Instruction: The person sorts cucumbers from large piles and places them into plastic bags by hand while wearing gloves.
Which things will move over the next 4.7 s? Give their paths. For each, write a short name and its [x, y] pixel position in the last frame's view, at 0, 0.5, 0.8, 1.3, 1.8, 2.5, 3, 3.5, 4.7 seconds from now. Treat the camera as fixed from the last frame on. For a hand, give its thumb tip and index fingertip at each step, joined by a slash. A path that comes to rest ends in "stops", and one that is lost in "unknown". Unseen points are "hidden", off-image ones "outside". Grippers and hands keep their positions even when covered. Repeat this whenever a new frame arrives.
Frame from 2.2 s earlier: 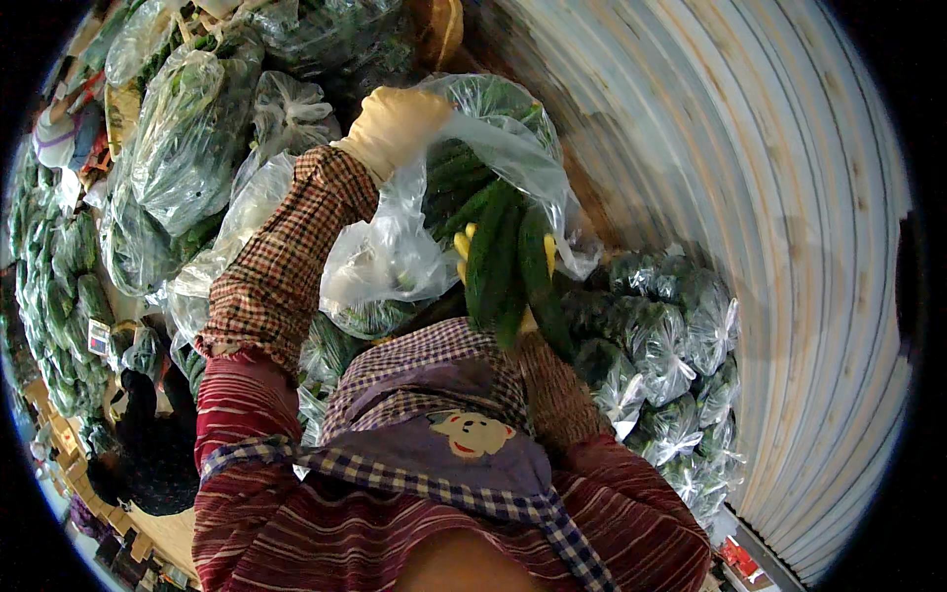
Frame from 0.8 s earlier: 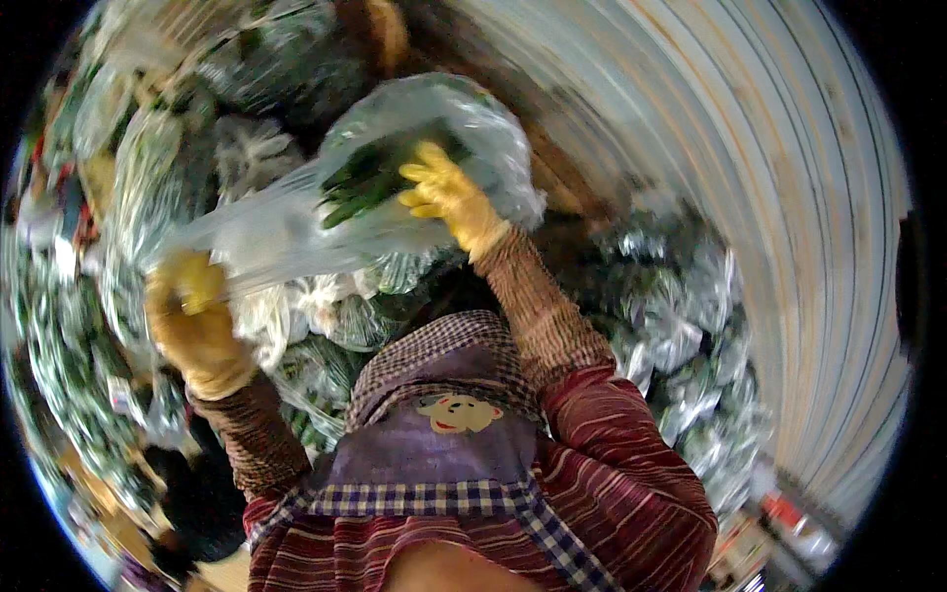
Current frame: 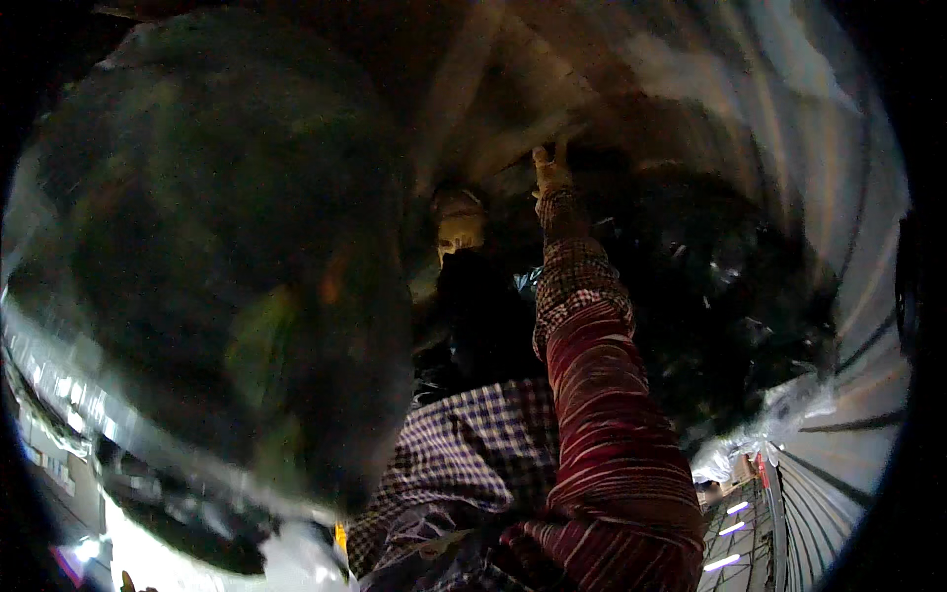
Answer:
clear plastic bag with handles: [231, 546] [241, 496] [224, 511] outside outside [219, 508] [224, 480] [410, 527] [410, 527]
straight green cucumber: [584, 157] [577, 201] outside hidden outside outside hidden hidden hidden
crumpled whitish plastic bag: [171, 444] [171, 444] [171, 444] [171, 444] [171, 444] [171, 444] [171, 444] [171, 444] [128, 426]
left hand: [137, 582]/[128, 569] [173, 584]/[154, 580] [208, 580]/[188, 551] outside/[203, 576] outside outside outside [253, 493]/[259, 480] [311, 584]/[303, 568]
right hand: [536, 159]/[539, 157] [589, 247]/[588, 215] outside outside outside unknown

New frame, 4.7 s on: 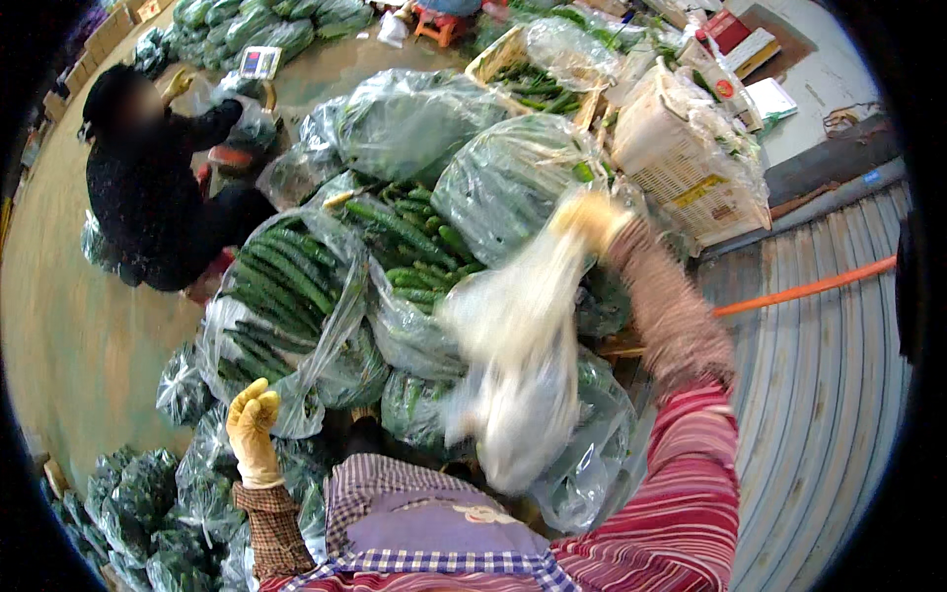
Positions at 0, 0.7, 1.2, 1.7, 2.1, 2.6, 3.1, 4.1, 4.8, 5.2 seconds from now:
large clear bag of cucumbers: [414, 281] [414, 281] [455, 297] [473, 318] [460, 322] [453, 320] [462, 327] [450, 301] stops
dark green cucumber: hidden hidden hidden hidden hidden hidden [483, 362] [451, 358] [402, 347] [403, 349]
left hand: [254, 400]/[260, 383] [313, 397]/[314, 384] [466, 325]/[436, 287] [518, 396]/[516, 393] [536, 384]/[543, 370] [413, 377]/[423, 367] [411, 375]/[416, 371] [466, 385]/[451, 347] [415, 335]/[419, 331] [414, 329]/[415, 331]
right hand: [567, 224]/[569, 224] [659, 283]/[649, 280] [516, 294]/[526, 270] [576, 359]/[578, 359] [615, 363]/[596, 346] [508, 358]/[511, 332] [531, 380]/[529, 376] [427, 352]/[438, 330] [458, 335]/[454, 312] [433, 332]/[449, 301]

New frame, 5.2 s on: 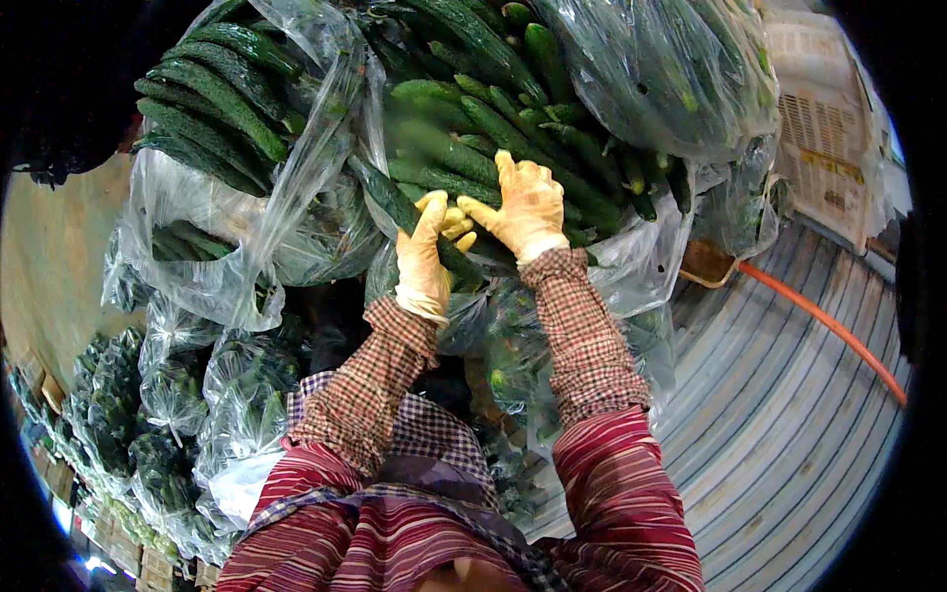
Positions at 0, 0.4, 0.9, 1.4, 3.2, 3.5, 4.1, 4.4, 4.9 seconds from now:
dark green cucumber: [410, 219] [396, 237] [404, 233] [401, 249] [428, 198] [411, 228] [396, 239] [393, 220] [383, 227]
long curved cucumber: hidden hidden hidden hidden hidden hidden [565, 144] [676, 258] [581, 221]
long green cucumber: hidden hidden hidden hidden [480, 236] [480, 236] [480, 236] [480, 236] [507, 261]
long curved cucumber: [481, 44] [481, 44] [481, 44] [481, 44] [433, 5] [479, 138] [516, 142] [516, 142] hidden
left hand: [438, 200]/[437, 199] [448, 229]/[417, 224] [453, 229]/[424, 223] [441, 242]/[411, 233] [465, 201]/[453, 192] [438, 216]/[421, 199] [434, 241]/[413, 207] [441, 236]/[406, 208] [413, 202]/[417, 195]
right hand: [467, 201]/[505, 153] [468, 240]/[486, 197] [484, 178]/[494, 178] [496, 178]/[506, 182] [488, 76]/[509, 71] [544, 237]/[560, 198] [581, 170]/[606, 133] [720, 258]/[743, 247] [699, 250]/[683, 250]

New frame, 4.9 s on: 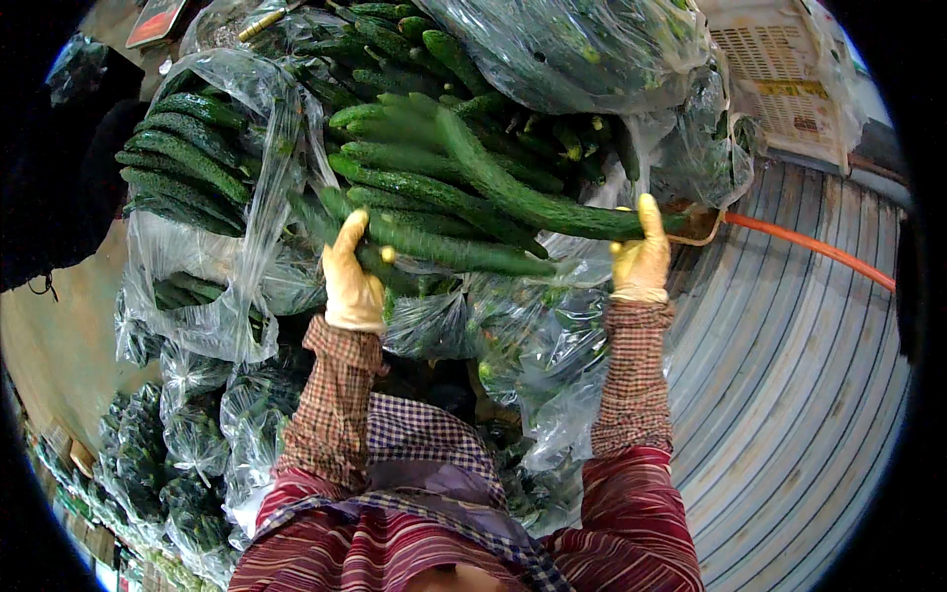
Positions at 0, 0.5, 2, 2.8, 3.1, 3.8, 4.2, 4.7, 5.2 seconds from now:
clear plastic bag with handles: [555, 385] [555, 385] [555, 385] [555, 385] [555, 385] [666, 431] [673, 443] [626, 416] [624, 387]
dark green cucumber: [343, 244] [374, 205] [484, 273] [702, 464] [650, 513] [615, 479] [618, 424] hidden hidden
long curved cucumber: [525, 200] [480, 196] [516, 266] [702, 439] [641, 498] [599, 490] [594, 408] hidden hidden
long green cucumber: [444, 249] [491, 238] [567, 313] hidden hidden hidden hidden hidden hidden
left hand: [358, 215]/[362, 208] [387, 198]/[422, 156] [526, 356]/[543, 281] [668, 537]/[713, 476] [580, 442]/[610, 396] [631, 540]/[666, 450] [640, 530]/[669, 436] [632, 541]/[665, 449] [572, 519]/[589, 456]
right hand: [652, 199]/[637, 203] [611, 248]/[593, 243] [518, 402]/[570, 296] [635, 527]/[652, 461] [632, 546]/[619, 495] [639, 479]/[595, 463] [664, 423]/[645, 388] [651, 442]/[648, 436] [681, 261]/[652, 251]

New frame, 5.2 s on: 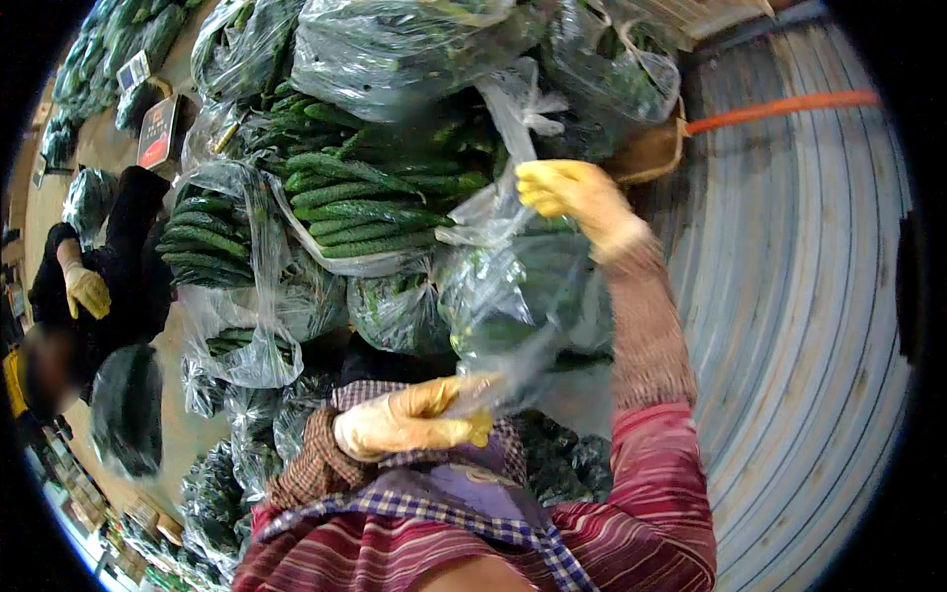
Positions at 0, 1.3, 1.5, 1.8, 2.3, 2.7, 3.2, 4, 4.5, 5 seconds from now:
clear plastic bag with handles: [518, 303] [447, 317] stops
bright green cucumber: hidden [464, 141] [457, 179] [351, 275] [330, 280] [319, 296] [314, 307] [329, 283] [317, 294] [330, 288]
long dark cucumber: hidden [346, 171] [346, 171] [405, 223] [407, 222] [365, 299] [359, 312] [376, 282] [350, 296] [371, 284]
slender green cucumber: hidden hidden hidden hidden hidden [484, 130] [462, 165] [378, 180] [392, 143] hidden
long green cucumber: hidden hidden hidden hidden hidden hidden hidden hidden [493, 131] [413, 170]
left hand: [466, 434]/[496, 376] [360, 350]/[390, 329] [359, 291]/[397, 273] [302, 230]/[390, 185] [282, 232]/[365, 186] [301, 259]/[350, 241] [296, 276]/[352, 258] [297, 238]/[342, 206] [297, 257]/[338, 230] [308, 250]/[355, 219]
right hand: [544, 172]/[529, 179] [470, 166]/[481, 175] [498, 252]/[499, 244] [417, 340]/[444, 269] [420, 293]/[410, 288] [500, 151]/[507, 143] [508, 189]/[503, 209] [417, 233]/[422, 219] [509, 156]/[536, 146] [470, 250]/[482, 213]

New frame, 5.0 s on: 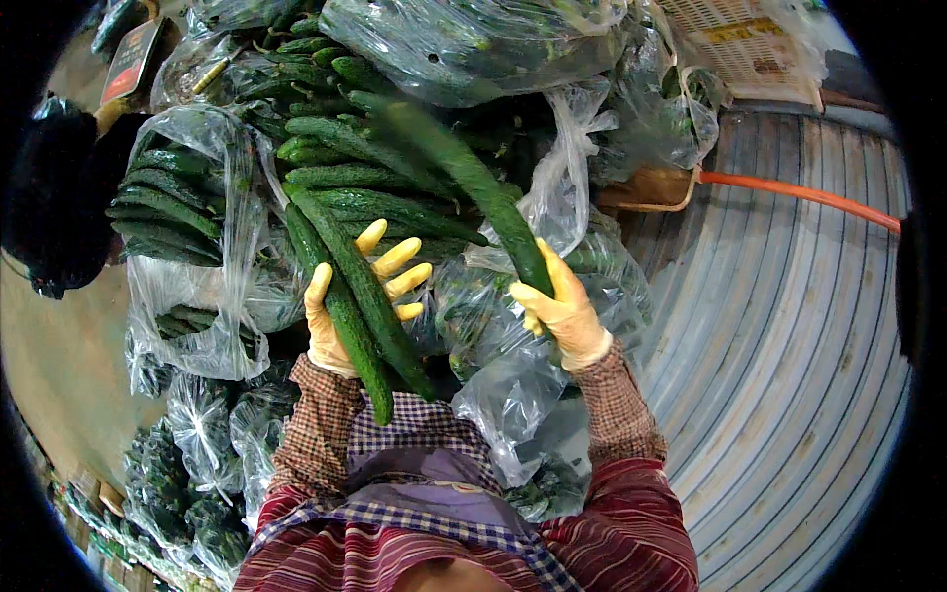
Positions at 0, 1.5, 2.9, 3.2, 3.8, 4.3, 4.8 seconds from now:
clear plastic bag with handles: [518, 377] [518, 377] [518, 377] [578, 391] [577, 340] [607, 336] [565, 306]
bright green cucumber: [343, 314] [329, 301] [573, 503] [574, 470] hidden hidden hidden
long dark cucumber: [367, 289] [359, 263] [520, 454] [536, 431] hidden hidden hidden
long green cucumber: [485, 192] [357, 207] [587, 547] [577, 509] [642, 443] hidden hidden
left hand: [320, 263]/[380, 226] [308, 260]/[343, 220] [509, 417]/[500, 433] [524, 420]/[548, 393] [585, 456]/[610, 385] [608, 422]/[609, 391] [383, 376]/[371, 353]
right hand: [512, 288]/[522, 241] [409, 306]/[398, 278] [602, 497]/[546, 481] [595, 453]/[554, 439] [623, 381]/[617, 374] [709, 355]/[698, 342] [682, 296]/[666, 311]

